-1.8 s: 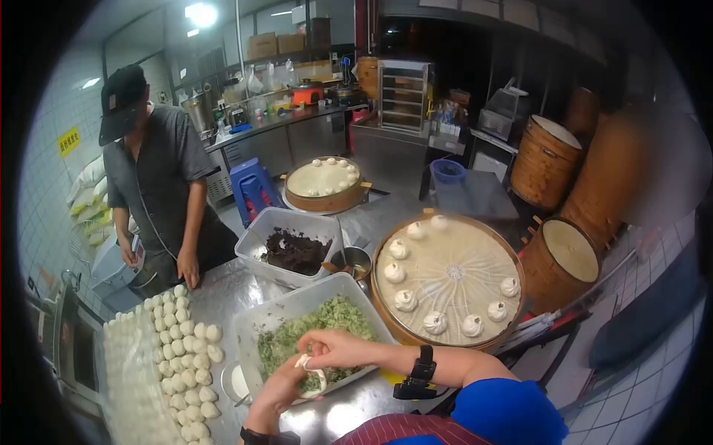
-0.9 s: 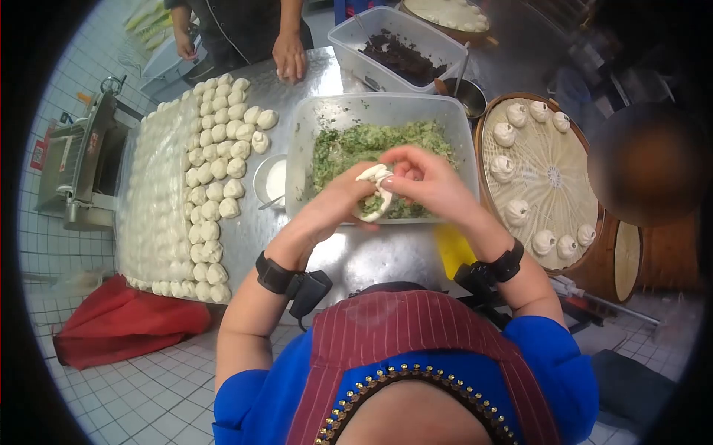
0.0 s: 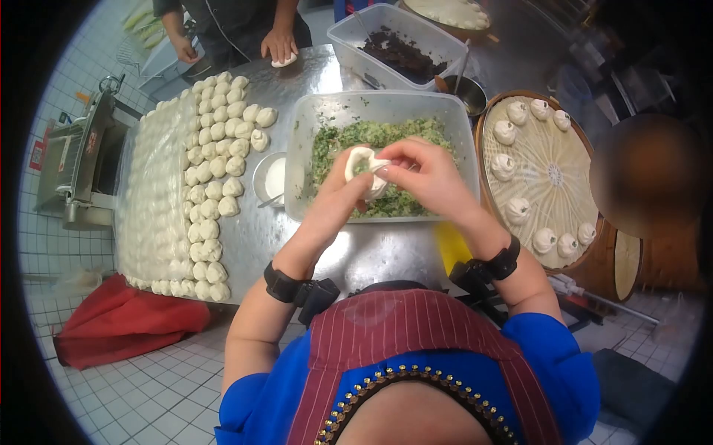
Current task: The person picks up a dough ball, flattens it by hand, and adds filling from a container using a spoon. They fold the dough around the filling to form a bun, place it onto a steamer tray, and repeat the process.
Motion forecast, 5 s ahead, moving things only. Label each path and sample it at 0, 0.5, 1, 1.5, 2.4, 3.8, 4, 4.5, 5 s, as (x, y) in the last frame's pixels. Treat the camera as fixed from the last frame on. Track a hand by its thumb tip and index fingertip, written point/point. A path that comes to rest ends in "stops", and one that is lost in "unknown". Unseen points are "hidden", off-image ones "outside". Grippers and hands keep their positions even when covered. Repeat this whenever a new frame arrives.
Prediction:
pleated white bun: (365, 171) (369, 168) (361, 175) (355, 174) (346, 189) (238, 230) (244, 227) (245, 227) (264, 203)
left hand: (367, 175)/(371, 151) (365, 167)/(375, 147) (331, 129)/(378, 149) (332, 125)/(374, 144) (338, 131)/(366, 163) (230, 207)/(262, 211) (233, 204)/(267, 207) (235, 208)/(266, 209) (252, 174)/(286, 179)
right hand: (382, 170)/(383, 162) (387, 161)/(389, 152) (379, 168)/(379, 158) (377, 172)/(376, 161) (363, 178)/(355, 166) (319, 198)/(323, 196) (320, 192)/(323, 195) (318, 198)/(323, 196) (288, 186)/(288, 185)

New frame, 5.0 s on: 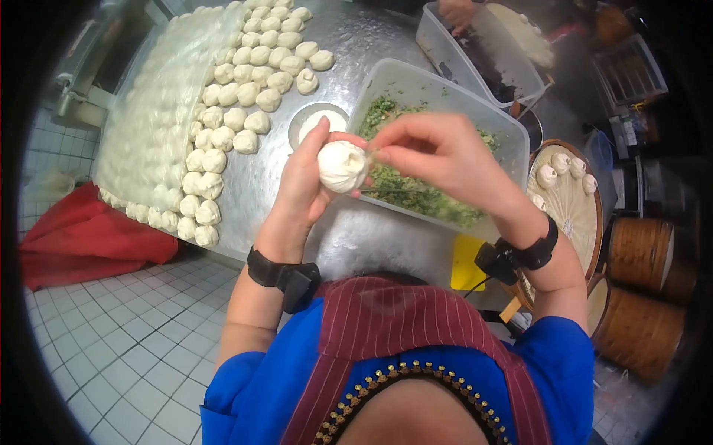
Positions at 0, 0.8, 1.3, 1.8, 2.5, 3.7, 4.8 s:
pleated white bun: (343, 166) (463, 186) (592, 187) (594, 208) hidden (596, 210) (596, 210)
left hand: (320, 120)/(361, 143) (457, 131)/(487, 160) (513, 145)/(504, 152) (396, 113)/(402, 121) (278, 187)/(270, 186) (250, 155)/(246, 146) (261, 214)/(259, 213)
right hand: (385, 160)/(380, 157) (514, 191)/(510, 150) (577, 186)/(586, 166) (586, 206)/(597, 201) (563, 140)/(558, 115) (394, 181)/(394, 171) (281, 229)/(267, 205)

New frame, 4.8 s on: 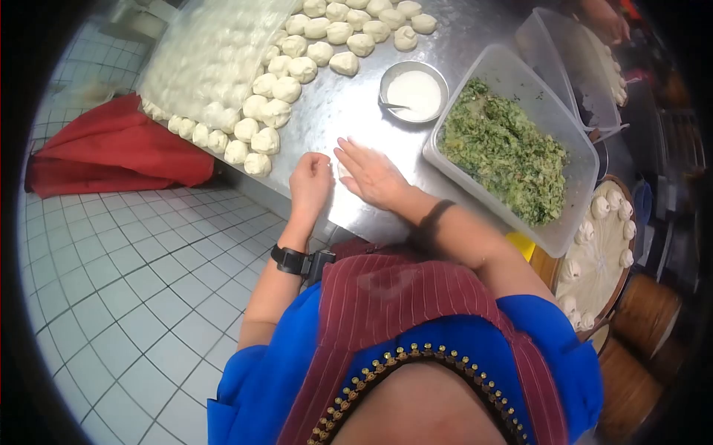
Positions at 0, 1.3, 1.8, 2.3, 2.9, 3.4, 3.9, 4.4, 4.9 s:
white dough piece: hidden (389, 182) (395, 170) (505, 127) (494, 127) (492, 125) (492, 125) (490, 125) (497, 118)
metal filling spoon: hidden (461, 167) (476, 141) (564, 203) (564, 198) (553, 167) (579, 174) (554, 158) (526, 158)
left hand: (329, 156)/(327, 154) (347, 136)/(404, 133) (378, 145)/(393, 148) (505, 108)/(509, 106) (493, 108)/(498, 108) (490, 107)/(495, 107) (490, 108)/(493, 109) (487, 100)/(490, 101) (507, 127)/(501, 102)
right hand: (347, 177)/(339, 148) (482, 142)/(482, 137) (495, 162)/(497, 156) (560, 205)/(561, 200) (568, 203)/(568, 206) (560, 167)/(559, 169) (582, 178)/(580, 180) (567, 171)/(556, 175) (542, 185)/(535, 178)

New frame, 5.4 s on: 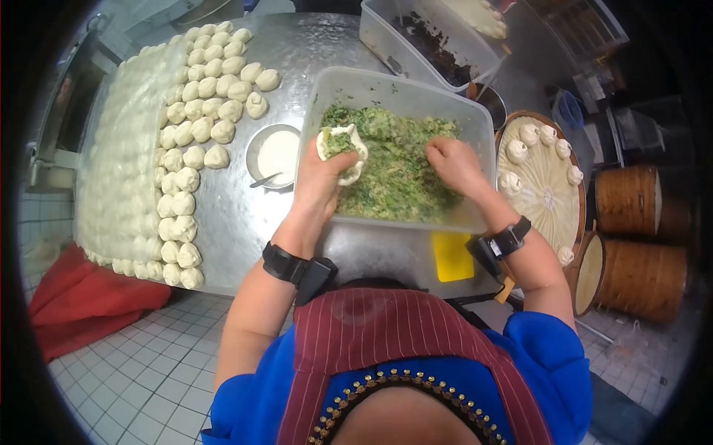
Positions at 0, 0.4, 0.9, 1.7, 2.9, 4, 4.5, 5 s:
white dough piece: (342, 151) (344, 155) (343, 156) (336, 146) (413, 211) (411, 182) (411, 187) (403, 193)
metal filling spoon: (423, 154) (449, 153) (415, 138) (413, 163) hidden hidden hidden hidden
left hand: (356, 153)/(345, 129) (350, 144)/(346, 129) (343, 136)/(346, 127) (356, 145)/(339, 123) (423, 210)/(421, 184) (399, 169)/(411, 161) (404, 179)/(410, 166) (398, 177)/(405, 167)
right hand: (432, 148)/(430, 151) (459, 152)/(456, 149) (439, 146)/(436, 145) (457, 185)/(451, 180) (441, 207)/(439, 195) (441, 175)/(436, 169) (435, 186)/(431, 173) (423, 192)/(423, 177)

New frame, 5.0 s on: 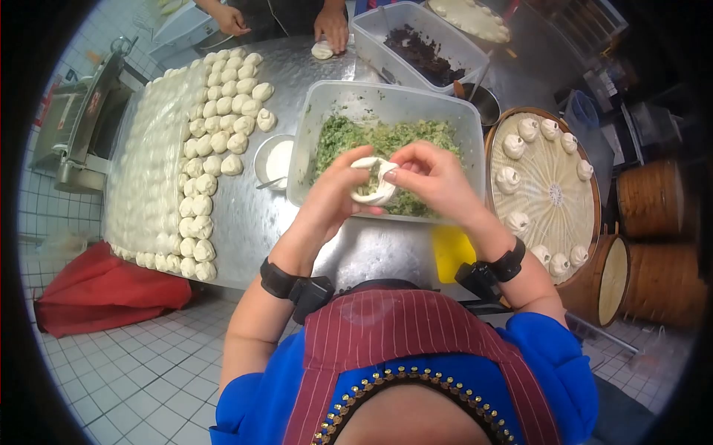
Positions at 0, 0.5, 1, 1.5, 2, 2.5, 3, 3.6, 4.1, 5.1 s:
white dough piece: (373, 180) (371, 186) (373, 180) (371, 179) (361, 189) (364, 182) (361, 188) (359, 170) (365, 169) (386, 188)
left hand: (363, 165)/(377, 158) (369, 178)/(381, 160) (367, 185)/(382, 165) (374, 177)/(383, 160) (346, 133)/(372, 173) (353, 134)/(378, 167) (348, 129)/(376, 177) (341, 128)/(374, 164) (344, 136)/(382, 160) (389, 141)/(407, 175)
right hand: (390, 177)/(392, 165) (384, 180)/(383, 165) (381, 175)/(380, 159) (376, 173)/(375, 162) (378, 183)/(370, 170) (382, 183)/(377, 174) (376, 184)/(371, 176) (449, 141)/(450, 137) (437, 137)/(440, 138) (400, 179)/(396, 172)

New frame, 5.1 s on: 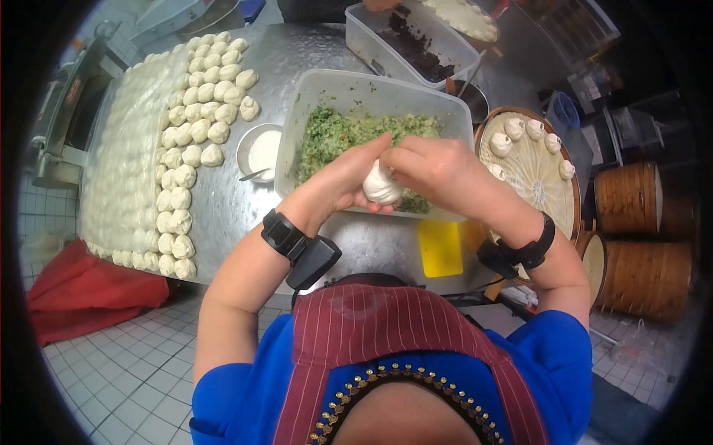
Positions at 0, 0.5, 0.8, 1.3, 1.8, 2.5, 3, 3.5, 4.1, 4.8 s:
white dough piece: (382, 184) (395, 187) (401, 166) (430, 167) (369, 155) (595, 187) (589, 194) (532, 176) stops
white dough piece: (212, 156) (212, 156) (212, 156) (212, 156) (212, 156) (212, 156) (212, 156) (212, 156) (212, 149) (219, 219)
left hand: (386, 135)/(402, 171) (410, 139)/(420, 179) (405, 125)/(434, 163) (447, 122)/(472, 157) (371, 113)/(401, 136) (425, 106)/(434, 124) (343, 101)/(362, 116) (162, 203)/(177, 200) (218, 155)/(210, 149) (217, 223)/(213, 214)
right hand: (400, 175)/(397, 168) (428, 184)/(411, 176) (463, 141)/(454, 126) (506, 156)/(507, 150) (450, 164)/(435, 147) (555, 178)/(569, 173) (567, 198)/(574, 195) (566, 113)/(568, 106) (177, 174)/(175, 158) (214, 213)/(219, 206)

